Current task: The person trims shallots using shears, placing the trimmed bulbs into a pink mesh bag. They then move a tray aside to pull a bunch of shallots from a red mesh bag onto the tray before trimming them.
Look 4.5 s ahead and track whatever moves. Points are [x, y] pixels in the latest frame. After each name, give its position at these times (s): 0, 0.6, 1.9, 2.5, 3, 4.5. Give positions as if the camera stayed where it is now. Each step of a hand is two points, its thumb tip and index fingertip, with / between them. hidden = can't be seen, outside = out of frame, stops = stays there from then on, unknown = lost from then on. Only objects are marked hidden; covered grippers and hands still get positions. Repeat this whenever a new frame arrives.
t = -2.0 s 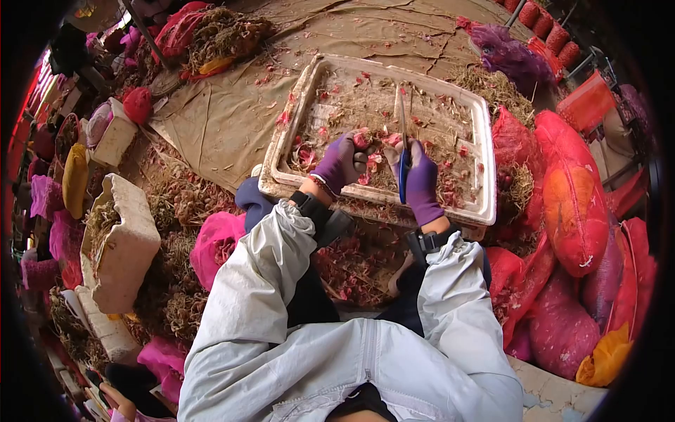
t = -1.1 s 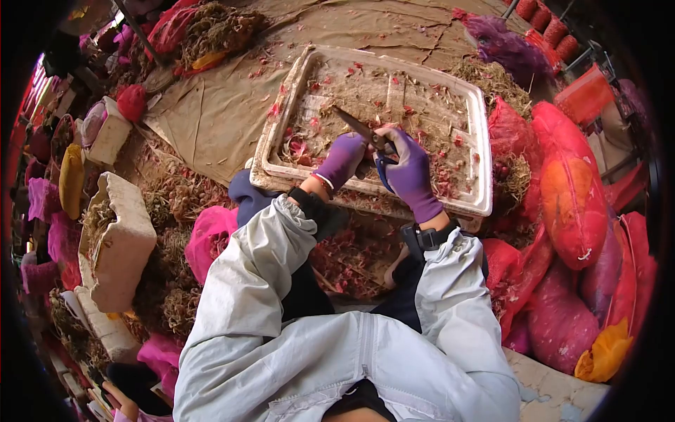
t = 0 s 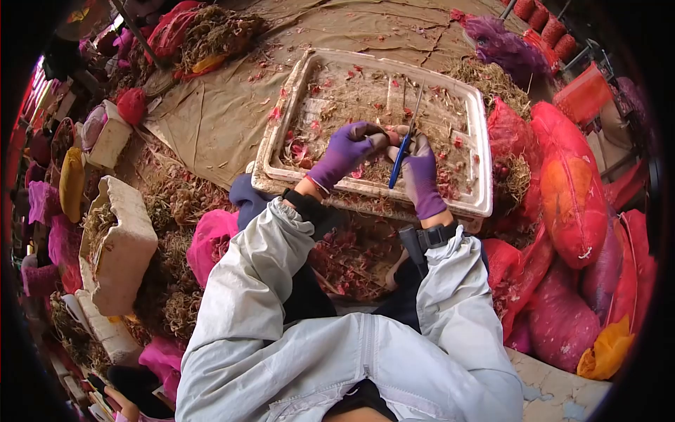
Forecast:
blue-handled shears: [407, 140] [408, 141] [407, 148] [391, 133] [413, 134] [414, 130]
small handful of shallots: [388, 138] [384, 134] [384, 151] [381, 147] [387, 149] [362, 132]
left hand: [379, 136]/[381, 131] [379, 137]/[378, 132] [376, 135]/[388, 160] [385, 159]/[396, 144] [391, 159]/[397, 136] [348, 123]/[367, 125]
right hand: [389, 149]/[399, 131] [392, 141]/[398, 135] [393, 146]/[400, 134] [390, 146]/[397, 129] [404, 138]/[410, 129] [412, 137]/[420, 128]

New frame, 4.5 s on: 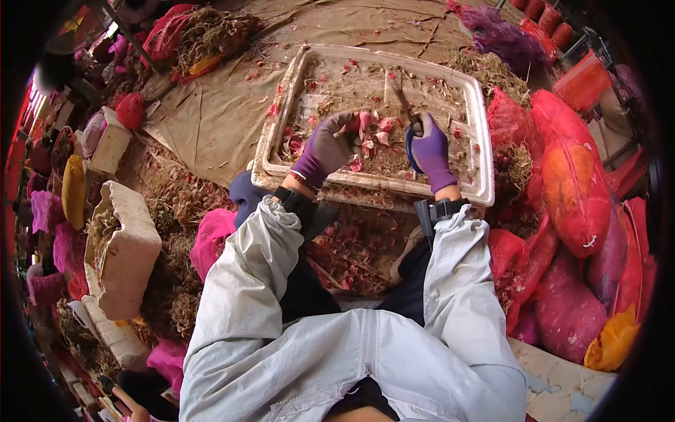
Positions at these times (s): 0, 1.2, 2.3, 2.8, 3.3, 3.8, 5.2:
blue-handled shears: [411, 121] [394, 116] [382, 153] [392, 140] [393, 133] [387, 135] [398, 133]
small handful of shallots: [359, 124] [368, 131] [348, 136] [348, 139] [368, 143] [362, 143] [371, 139]
left hand: [344, 117]/[363, 117] [372, 135]/[375, 138] [348, 115]/[365, 128] [348, 117]/[364, 130] [369, 146]/[370, 144] [362, 144]/[362, 145] [368, 139]/[370, 144]
right hand: [410, 128]/[418, 119] [376, 121]/[385, 107] [363, 160]/[378, 137] [372, 144]/[378, 140] [377, 140]/[384, 123] [372, 144]/[380, 128] [385, 143]/[386, 126]

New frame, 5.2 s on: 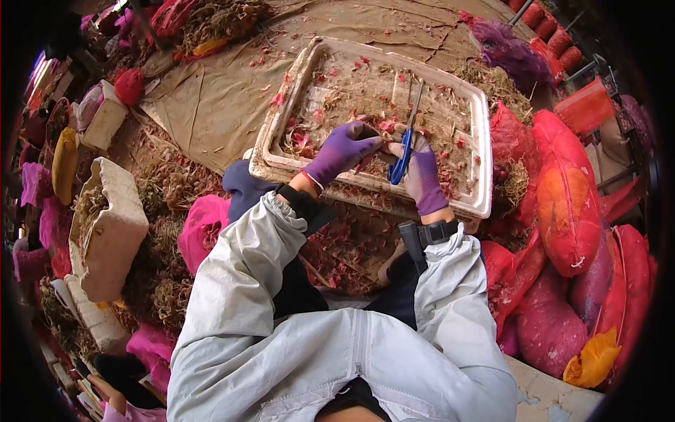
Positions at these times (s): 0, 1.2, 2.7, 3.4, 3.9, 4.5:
blue-handled shears: [407, 137] [516, 290] [434, 182] [418, 123] [440, 137] [484, 188]
small handful of shallots: [380, 140] [355, 144] [401, 194] [395, 129] [353, 133] hidden
left hand: [377, 140]/[377, 145] [354, 141]/[360, 139] [408, 192]/[419, 189] [390, 127]/[410, 129] [335, 117]/[358, 129] [201, 244]/[206, 244]
right hand: [393, 146]/[395, 129] [510, 286]/[521, 280] [420, 195]/[432, 176] [404, 140]/[420, 116] [428, 143]/[435, 138] [479, 182]/[484, 177]

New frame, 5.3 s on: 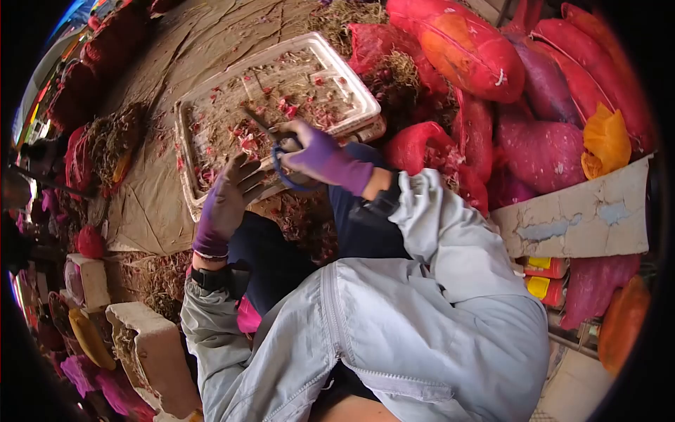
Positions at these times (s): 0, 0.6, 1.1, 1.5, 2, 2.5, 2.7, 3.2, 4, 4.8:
blue-handled shears: [276, 146] [184, 196] [192, 190] [207, 153] [308, 122] [411, 190] [405, 198] [415, 214] [388, 183] [391, 188]
white foam tray: [274, 116] [273, 116] [276, 104] [323, 80] [500, 101] [539, 167] [538, 159] [540, 151] [543, 163] [534, 159]
red mesh bag of peelings: [435, 158] [435, 158] [435, 158] [435, 158] [435, 158] [435, 158] [433, 211] [439, 202] [429, 200] [431, 210]
left hand: [224, 179]/[246, 157] [176, 190]/[183, 189] [184, 181]/[194, 182] [218, 164]/[213, 148] [299, 108]/[315, 109] [415, 183]/[420, 185] [405, 197]/[411, 196] [436, 203]/[423, 205] [401, 173]/[395, 182] [403, 174]/[399, 186]
right hand: [287, 159]/[288, 131] [347, 88]/[365, 79] [361, 79]/[363, 74] [437, 55]/[424, 55] [603, 181]/[593, 172] [616, 245]/[611, 236] [615, 245]/[610, 235] [618, 254]/[611, 241] [622, 258]/[618, 247] [621, 249]/[627, 233]

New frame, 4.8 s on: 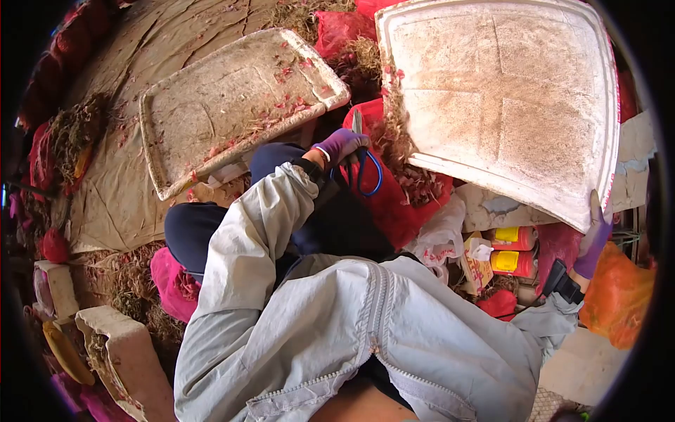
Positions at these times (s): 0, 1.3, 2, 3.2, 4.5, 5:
blue-handled shears: [360, 153] [332, 166] [244, 148] [231, 154] [238, 111] [233, 120]
white foam tray: [501, 103] [355, 20] [224, 101] [244, 100] stops
red mesh bag of peelings: [399, 179] [385, 166] [374, 156] [422, 176] [378, 99] [378, 99]
left hand: [371, 138]/[367, 151] [338, 147]/[339, 161] [255, 135]/[266, 146] [227, 131]/[243, 140] [232, 94]/[244, 108] [233, 101]/[235, 108]
right hand: [595, 195]/[599, 183] [466, 72]/[451, 71] [323, 76]/[326, 75] [415, 189]/[406, 170] [359, 138]/[357, 136] [385, 54]/[391, 47]

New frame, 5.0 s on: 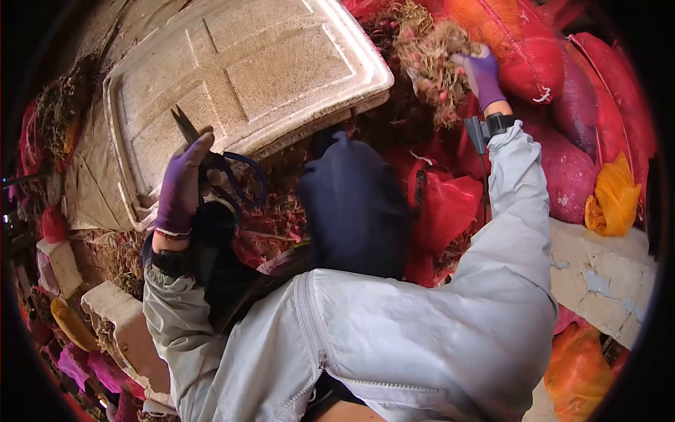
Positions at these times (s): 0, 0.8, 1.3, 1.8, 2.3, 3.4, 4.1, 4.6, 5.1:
blue-handled shears: [211, 160] [232, 170] [235, 162] [231, 172] [228, 181] [233, 178] [233, 171] [233, 158] [231, 170]
bunch of untrimmed shallots: [432, 61] [197, 47] stops
shallot bunch with long dry stalks: [397, 33] [397, 33] [385, 33] [392, 57] outside outside stops
small bunch of untrimmed shallots: hidden hidden hidden hidden hidden hidden [446, 93] [438, 98] [439, 114]
left hand: [207, 135]/[214, 132] [239, 152]/[236, 162] [240, 150]/[240, 142] [240, 161]/[235, 164] [237, 167]/[235, 168] [247, 162]/[237, 160] [242, 155]/[240, 151] [239, 151]/[240, 143] [242, 156]/[238, 150]
right hand: [452, 53]/[461, 43] [387, 12]/[405, 4] [404, 34]/[428, 28] [420, 71]/[422, 62] outside [406, 106]/[415, 102] [430, 99]/[448, 91] [433, 99]/[439, 103] [443, 128]/[446, 127]

